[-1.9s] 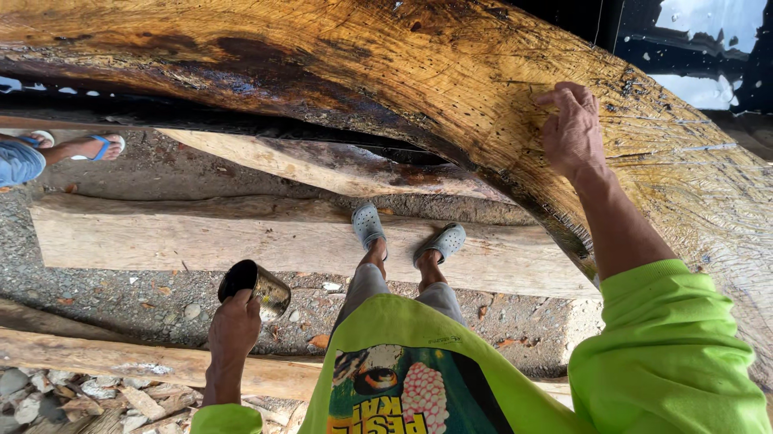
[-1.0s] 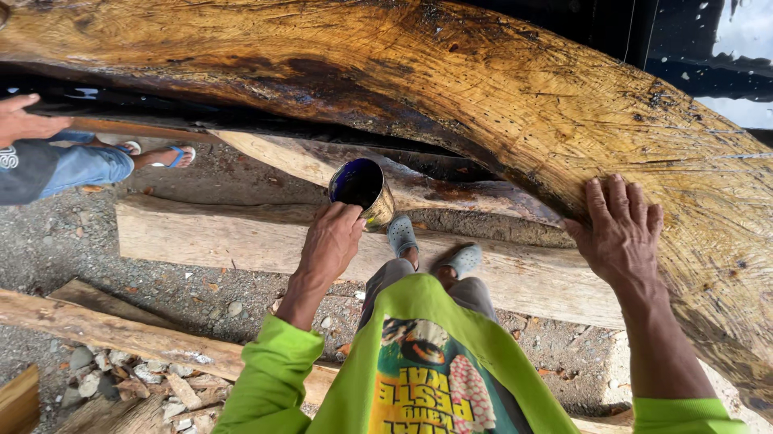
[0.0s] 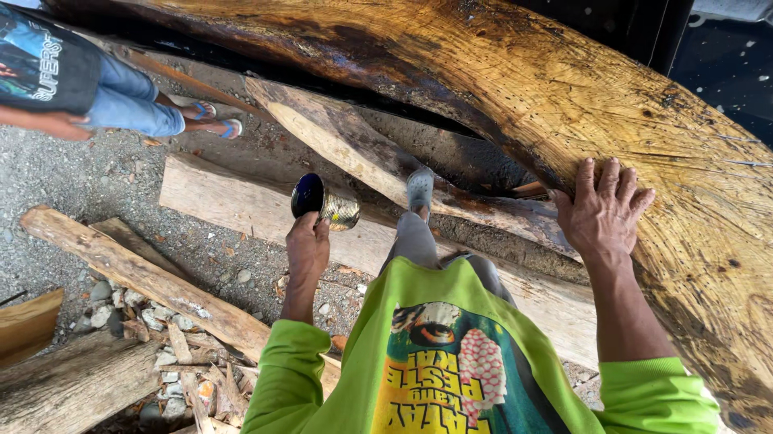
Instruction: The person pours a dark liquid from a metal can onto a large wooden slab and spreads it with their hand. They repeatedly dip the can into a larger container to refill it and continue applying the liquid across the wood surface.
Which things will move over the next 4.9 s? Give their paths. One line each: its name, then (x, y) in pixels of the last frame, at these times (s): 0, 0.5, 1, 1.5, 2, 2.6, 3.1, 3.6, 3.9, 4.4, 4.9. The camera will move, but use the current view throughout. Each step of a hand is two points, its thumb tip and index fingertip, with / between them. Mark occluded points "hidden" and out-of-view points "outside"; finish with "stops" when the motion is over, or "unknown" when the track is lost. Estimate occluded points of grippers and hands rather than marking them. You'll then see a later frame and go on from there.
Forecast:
ribbed metal can: (325, 203) (364, 50) (560, 6) (618, 16) (579, 37) (569, 43) (607, 25) outside outside (520, 31) outside
left hand: (327, 220)/(321, 210) (358, 83)/(353, 75) (536, 22)/(522, 33) (610, 0)/(610, 9) (585, 17)/(582, 21) (575, 24)/(567, 27) (590, 37)/(586, 43) outside (560, 13)/(562, 7) (510, 79)/(511, 64) (475, 28)/(481, 11)
right hand: (556, 195)/(590, 160) (556, 207)/(591, 170) (556, 212)/(593, 177) (550, 210)/(593, 177) (547, 210)/(593, 176) (545, 204)/(597, 172) (548, 211)/(595, 176) (556, 216)/(593, 180) (566, 209)/(604, 174) (486, 69)/(531, 13) (467, 22)/outside

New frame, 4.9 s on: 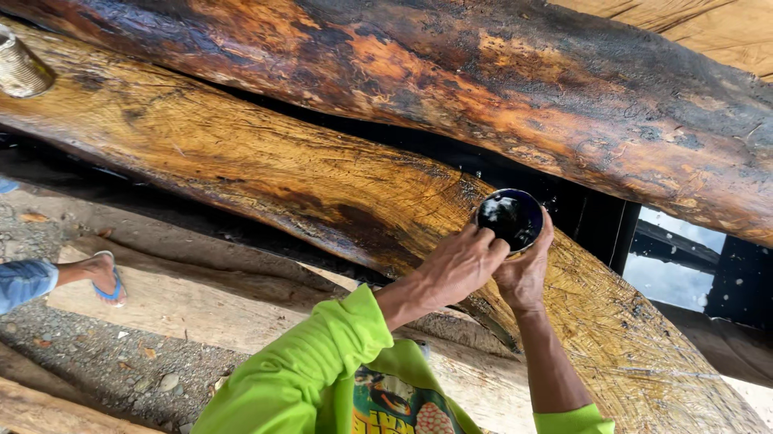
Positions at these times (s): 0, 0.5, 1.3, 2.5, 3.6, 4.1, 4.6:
ribbed metal can: (508, 224) (478, 217) (540, 202) (598, 104) (601, 89) (592, 95) (591, 97)
left hand: (493, 259)/(497, 242) (463, 251)/(463, 239) (486, 122)/(471, 63) (534, 99)/(494, 43) (534, 90)/(493, 55) stops
right hand: (480, 242)/(541, 208) (446, 248)/(509, 197) (504, 231)/(580, 182) (558, 125)/(656, 65) (566, 115)/(645, 37) (557, 123)/(633, 47) (558, 119)/(629, 48)

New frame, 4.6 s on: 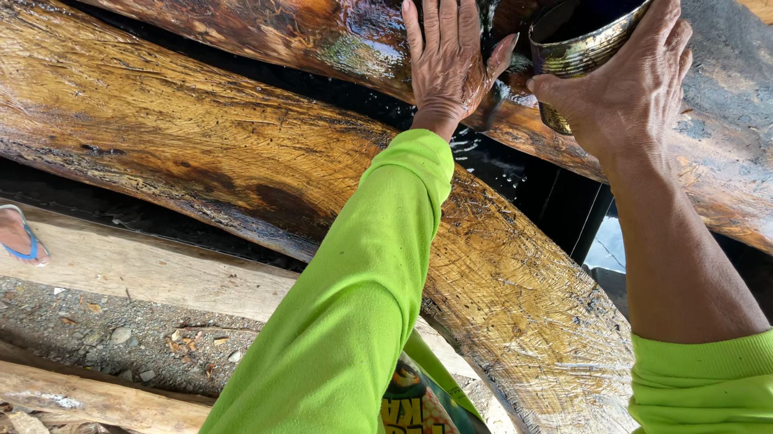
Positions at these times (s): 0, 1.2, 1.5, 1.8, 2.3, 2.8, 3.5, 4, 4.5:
ribbed metal can: (585, 58) (593, 49) (608, 32) (602, 30) (596, 28) (582, 33) (581, 28) (574, 35) (575, 30)
right hand: (537, 84)/outside (541, 82)/outside (561, 78)/outside (551, 66)/outside (553, 65)/outside (546, 68)/outside (547, 65)/outside stops

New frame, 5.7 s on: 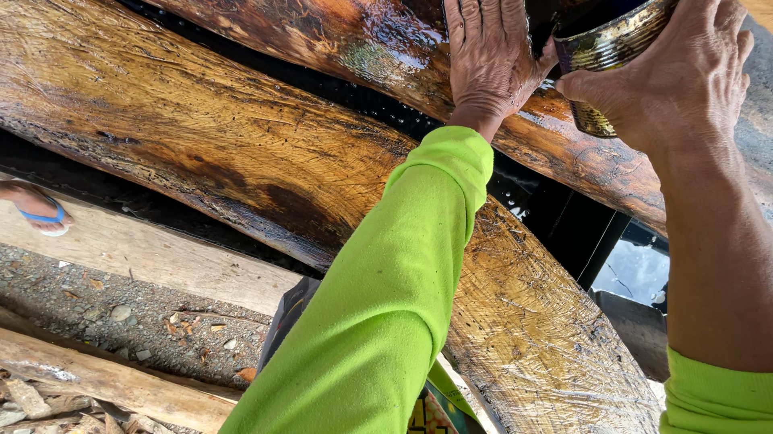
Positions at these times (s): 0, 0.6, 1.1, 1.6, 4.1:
ribbed metal can: (610, 54) (609, 54) (600, 53) (600, 51) (682, 82)
right hand: (573, 82)/outside (577, 86)/outside (570, 89)/outside (572, 87)/outside (621, 133)/(759, 56)

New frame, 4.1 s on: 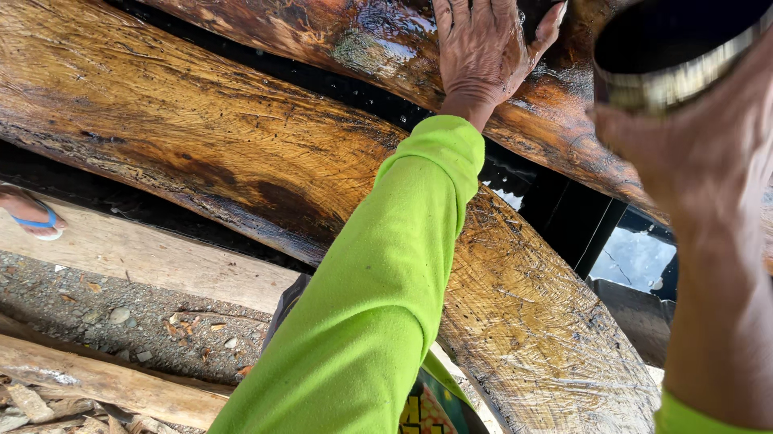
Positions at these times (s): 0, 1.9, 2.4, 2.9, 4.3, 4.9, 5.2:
ribbed metal can: (676, 66) (513, 189) (519, 188) (567, 215) (632, 61) (625, 52) (621, 55)
right hand: (614, 121)/(754, 38) (500, 211)/(546, 157) (497, 210)/(547, 154) (543, 246)/(594, 192) (585, 116)/outside (582, 104)/outside (581, 103)/outside

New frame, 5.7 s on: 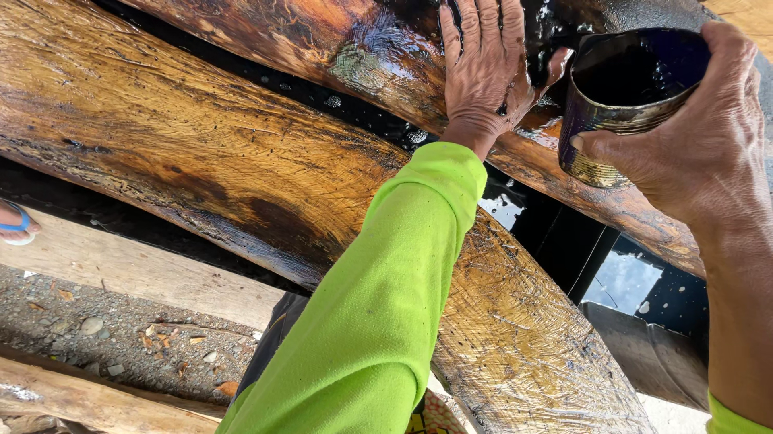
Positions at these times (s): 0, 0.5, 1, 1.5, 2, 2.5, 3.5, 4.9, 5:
ribbed metal can: (629, 105) (630, 100) (628, 104) (630, 93) (636, 89) (637, 84) stops
left hand: (557, 44)/outside (518, 55)/outside (524, 56)/outside (532, 48)/outside (523, 48)/outside (559, 51)/outside (534, 54)/outside (567, 46)/outside (565, 48)/outside
right hand: (585, 144)/(701, 40) (586, 141)/(696, 35) (588, 140)/(696, 33) (583, 132)/(674, 11) (587, 130)/(674, 5) (592, 121)/outside (597, 123)/(649, 11) (598, 128)/(633, 36) (593, 129)/(626, 36)

